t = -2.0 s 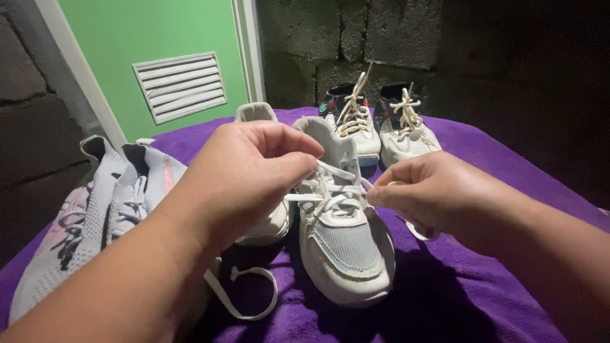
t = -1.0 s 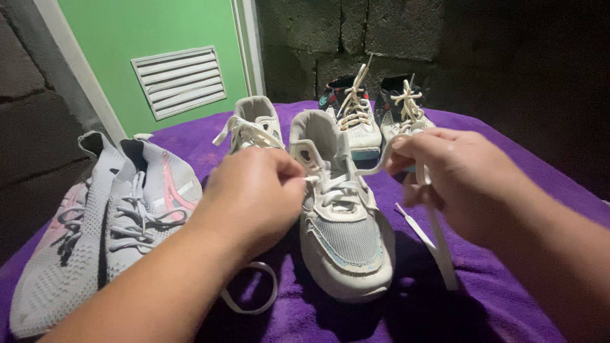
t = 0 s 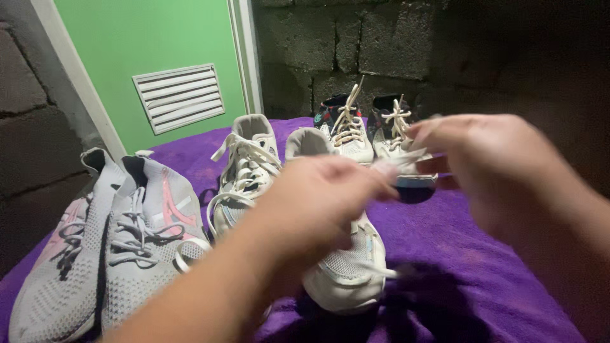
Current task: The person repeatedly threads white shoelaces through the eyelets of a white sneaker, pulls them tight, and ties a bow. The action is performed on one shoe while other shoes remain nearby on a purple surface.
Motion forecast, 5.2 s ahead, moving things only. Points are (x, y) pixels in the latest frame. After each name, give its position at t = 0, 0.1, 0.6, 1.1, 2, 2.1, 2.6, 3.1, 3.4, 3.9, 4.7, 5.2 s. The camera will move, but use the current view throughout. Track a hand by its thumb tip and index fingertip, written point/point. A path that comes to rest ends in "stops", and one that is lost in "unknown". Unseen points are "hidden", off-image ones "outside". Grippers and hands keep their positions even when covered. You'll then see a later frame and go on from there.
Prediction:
white sneaker with grey mesh toe: (345, 246) (345, 246) (345, 246) (345, 246) (326, 233) (326, 233) (320, 236) (324, 238) (329, 232) (333, 231) (332, 232) (329, 234)
flat white shoelace: (381, 175) (352, 199) (345, 195) (339, 209) (331, 208) (332, 207) (317, 207) (316, 201) (313, 199) (309, 199) (311, 202) (320, 207)
left hand: (394, 177)/(394, 207) (370, 158)/(373, 194) (321, 183)/(321, 209) (318, 164)/(325, 169) (297, 179)/(297, 170) (296, 177)/(297, 168) (301, 194)/(302, 190) (304, 181)/(302, 185) (232, 112)/(242, 128) (240, 113)/(259, 142) (247, 152)/(237, 135) (303, 193)/(302, 185)
right hand: (429, 125)/(412, 130) (422, 142)/(407, 132) (398, 163)/(411, 186) (343, 177)/(344, 195) (327, 172)/(331, 188) (326, 172)/(331, 187) (315, 185)/(325, 195) (314, 191)/(318, 196) (350, 175)/(324, 179) (375, 188)/(352, 175) (365, 185)/(352, 170) (333, 191)/(335, 196)

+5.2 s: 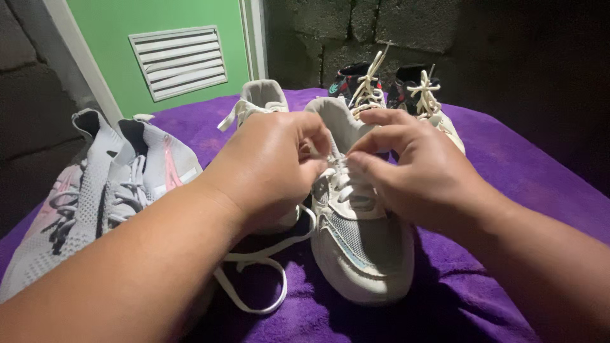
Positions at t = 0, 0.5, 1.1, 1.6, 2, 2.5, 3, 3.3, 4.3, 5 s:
flat white shoelace: (338, 179) (331, 177) (305, 180) (328, 185) (334, 175) (350, 184) (333, 176) (339, 169) (341, 178) (356, 183)
left hand: (322, 162)/(320, 154) (306, 137)/(286, 141) (301, 101)/(287, 134) (360, 7)/(367, 46) (305, 116)/(280, 145) (389, 116)/(387, 140) (296, 135)/(294, 159) (317, 135)/(328, 159) (359, 113)/(348, 134) (352, 147)/(350, 150)
right hand: (354, 163)/(354, 168) (354, 155)/(353, 160) (401, 117)/(385, 105) (351, 124)/(333, 119) (426, 97)/(396, 95) (405, 103)/(379, 111) (400, 134)/(381, 137) (363, 153)/(346, 159) (365, 145)/(358, 137) (376, 152)/(375, 161)

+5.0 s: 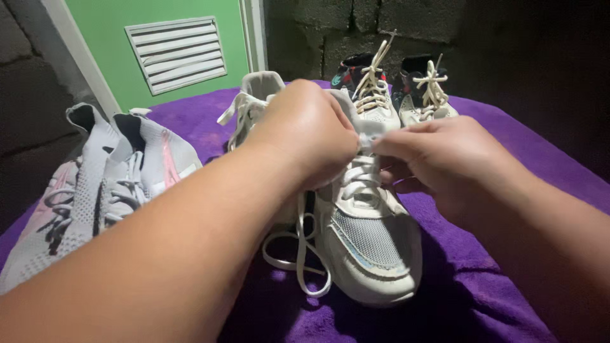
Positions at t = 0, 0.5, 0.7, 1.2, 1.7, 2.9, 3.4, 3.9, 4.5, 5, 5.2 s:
flat white shoelace: (356, 177) (364, 188) (365, 193) (362, 188) (359, 178) (350, 179) (354, 172) (372, 172) (404, 161) (368, 177) (379, 184)
left hand: (352, 140)/(350, 143) (372, 154)/(364, 154) (371, 161)/(349, 150) (364, 153)/(343, 145) (356, 156)/(353, 151) (282, 164)/(296, 160) (304, 158)/(307, 158) (358, 119)/(361, 126) (435, 180)/(401, 154) (344, 159)/(327, 191) (361, 169)/(346, 198)
right hand: (378, 145)/(376, 154) (382, 145)/(368, 154) (383, 149)/(366, 159) (391, 149)/(371, 156) (388, 147)/(383, 151) (425, 189)/(436, 202) (445, 143)/(429, 158) (430, 89)/(397, 107) (431, 110)/(420, 124) (425, 134)/(424, 113) (387, 131)/(363, 141)

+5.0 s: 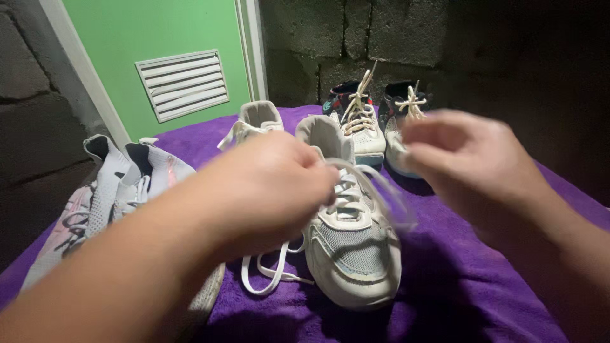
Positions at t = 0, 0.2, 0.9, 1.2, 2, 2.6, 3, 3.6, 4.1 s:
flat white shoelace: (349, 192) (359, 198) (345, 195) (344, 190) (337, 189) (337, 191) (332, 192) (323, 194) (329, 189)
left hand: (327, 176)/(314, 206) (341, 186)/(331, 212) (351, 171)/(334, 197) (321, 170)/(328, 181) (305, 157)/(305, 160) (302, 156)/(304, 161) (305, 163)/(311, 165) (309, 168)/(311, 173) (299, 165)/(301, 173)
right hand: (401, 152)/(402, 133) (362, 151)/(345, 160) (361, 160)/(357, 183) (362, 167)/(345, 140) (340, 154)/(329, 148) (318, 162)/(316, 161) (323, 157)/(316, 152) (313, 151)/(310, 150) (336, 168)/(312, 163)

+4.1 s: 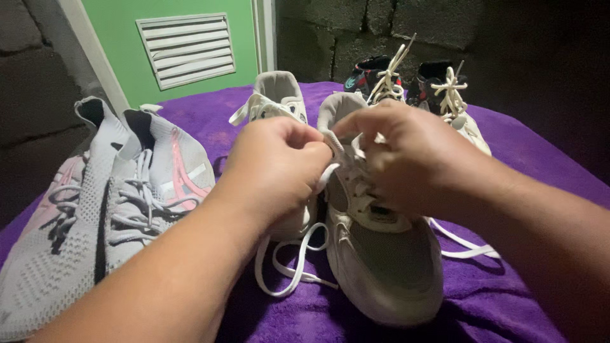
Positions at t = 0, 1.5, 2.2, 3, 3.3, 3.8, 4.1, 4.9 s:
white sneaker with grey mesh toe: (379, 217) (374, 217) (381, 218) (389, 228) stops
flat white shoelace: (355, 181) (352, 182) (361, 185) (351, 168) (372, 176) (383, 179) (349, 181) (372, 183)
left hand: (322, 151)/(323, 160) (298, 153)/(293, 153) (337, 178)/(329, 171) (340, 119)/(377, 98) (350, 145)/(332, 173) (392, 132)/(394, 144) (312, 119)/(310, 142) (386, 146)/(391, 153)
right hand: (365, 157)/(336, 149) (400, 143)/(379, 128) (392, 170)/(364, 154) (440, 104)/(392, 110) (523, 64)/(495, 54) (445, 90)/(419, 88) (447, 114)/(440, 118) (447, 83)/(411, 92)

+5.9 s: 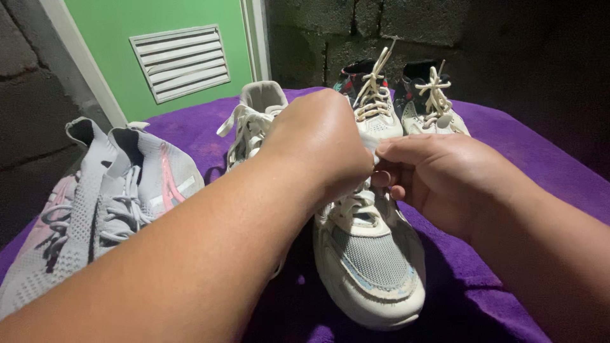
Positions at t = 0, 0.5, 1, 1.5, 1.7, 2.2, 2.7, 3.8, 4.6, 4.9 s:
flat white shoelace: (358, 198) (360, 192) (361, 177) (358, 176) (353, 182) (356, 180) (352, 179) (370, 163) (354, 170) (348, 174)
left hand: (356, 158)/(337, 153) (354, 156)/(348, 152) (309, 140)/(307, 129) (291, 155)/(306, 140) (303, 168)/(308, 154) (297, 158)/(281, 170) (325, 138)/(295, 169) (359, 120)/(360, 136) (250, 145)/(232, 155) (288, 179)/(249, 192)
right hand: (382, 148)/(372, 157) (376, 155)/(371, 157) (472, 109)/(489, 116) (392, 152)/(390, 160) (448, 96)/(423, 114) (455, 112)/(432, 133) (427, 155)/(413, 186) (404, 138)/(386, 137) (456, 186)/(438, 184) (406, 161)/(395, 145)

